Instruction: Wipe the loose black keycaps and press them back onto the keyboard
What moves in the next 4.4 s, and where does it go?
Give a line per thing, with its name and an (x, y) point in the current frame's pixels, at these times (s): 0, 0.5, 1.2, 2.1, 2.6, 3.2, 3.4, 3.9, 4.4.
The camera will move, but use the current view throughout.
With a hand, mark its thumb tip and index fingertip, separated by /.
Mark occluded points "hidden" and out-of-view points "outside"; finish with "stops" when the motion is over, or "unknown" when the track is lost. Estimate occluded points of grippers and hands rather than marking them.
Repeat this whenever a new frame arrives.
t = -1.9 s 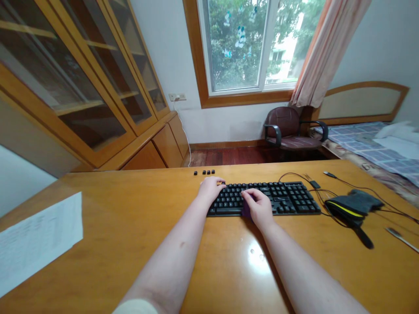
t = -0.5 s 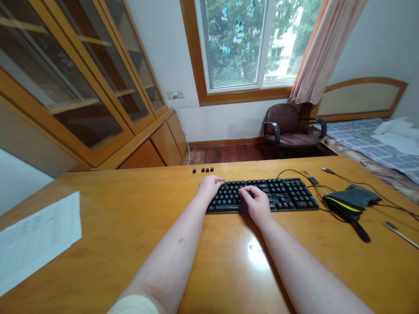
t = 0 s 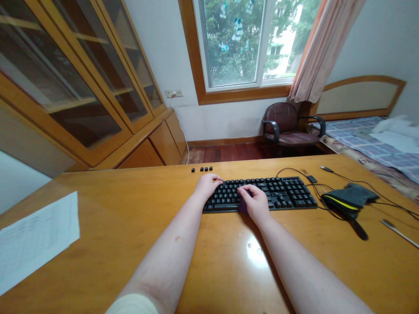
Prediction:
black keycap: (211, 168) (211, 168) (211, 168) (211, 168) (212, 167) (233, 193) stops
left hand: (221, 182)/(222, 181) (222, 181)/(223, 179) (222, 181)/(224, 180) (209, 169)/(209, 167) (213, 170)/(213, 167) (232, 198)/(234, 187) (231, 198)/(229, 191) stops
right hand: (241, 189)/(239, 192) (241, 189)/(239, 191) (240, 189)/(238, 192) (241, 191)/(238, 192) (245, 196)/(244, 189) (241, 190)/(242, 186) (238, 191)/(238, 187) (236, 196)/(236, 184) (235, 197)/(238, 191)

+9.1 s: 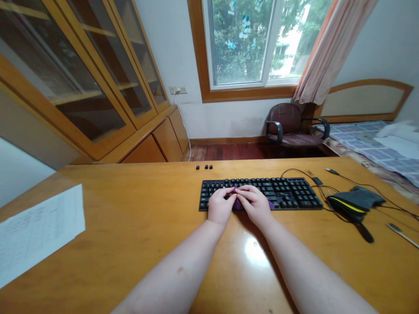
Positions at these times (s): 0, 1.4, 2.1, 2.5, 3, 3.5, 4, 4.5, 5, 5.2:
black keycap: (234, 192) (237, 188) (216, 170) (217, 180) (217, 181) (219, 181) (219, 181) hidden hidden hidden
black keycap: (211, 167) (211, 167) (211, 167) (211, 167) (211, 167) (211, 167) (211, 167) (211, 167) (214, 164) (228, 166)
left hand: (234, 194)/(235, 188) (235, 189)/(238, 183) (219, 172)/(220, 170) (221, 180)/(221, 178) (221, 178)/(222, 179) (223, 182)/(223, 178) (222, 180)/(223, 179) (214, 173)/(214, 170) (216, 167)/(217, 164) (227, 169)/(225, 161)
right hand: (240, 195)/(233, 190) (241, 193)/(239, 190) (247, 190)/(243, 190) (246, 189)/(243, 189) (245, 190)/(242, 190) (245, 190)/(242, 190) (245, 190)/(241, 191) (244, 192)/(241, 192) (247, 199)/(240, 195) (245, 193)/(243, 183)

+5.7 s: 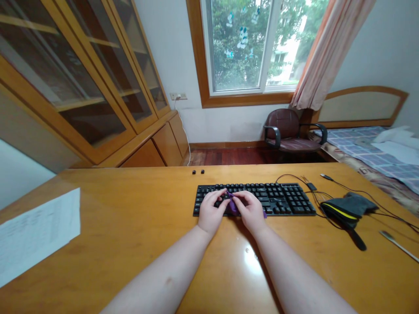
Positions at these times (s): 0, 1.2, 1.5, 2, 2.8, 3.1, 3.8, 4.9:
left hand: (227, 199)/(226, 190) (230, 201)/(230, 191) (230, 202)/(230, 197) (231, 202)/(231, 194) (229, 199)/(230, 191) (230, 200)/(227, 187) (231, 200)/(227, 193) (230, 201)/(228, 186)

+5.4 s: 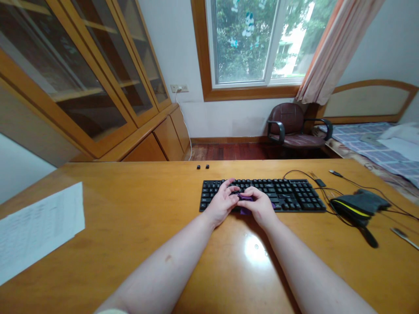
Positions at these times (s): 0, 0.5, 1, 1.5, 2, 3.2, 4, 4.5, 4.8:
black keycap: (238, 196) (239, 193) (238, 199) (242, 201) (240, 196) (219, 178) stops
left hand: (239, 198)/(233, 180) (240, 198)/(234, 185) (240, 202)/(236, 197) (241, 203)/(237, 200) (239, 198)/(241, 192) (219, 181)/(222, 176) stops
right hand: (238, 203)/(242, 199) (245, 191)/(246, 189) (243, 197)/(245, 192) (244, 195)/(246, 191) stops

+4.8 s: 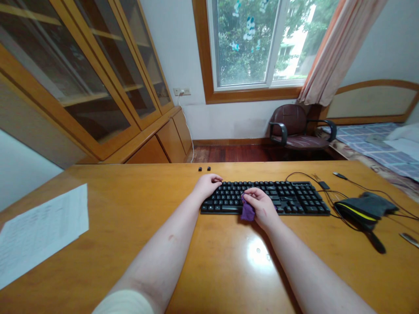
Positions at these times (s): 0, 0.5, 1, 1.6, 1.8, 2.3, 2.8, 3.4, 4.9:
black keycap: (209, 168) (209, 168) (209, 166) (239, 192) (238, 196) (244, 198) (239, 194) stops
left hand: (220, 184)/(222, 181) (207, 173)/(209, 171) (209, 172)/(211, 170) (242, 198)/(239, 189) (239, 201)/(237, 192) (243, 202)/(243, 193) (238, 197)/(239, 189) stops

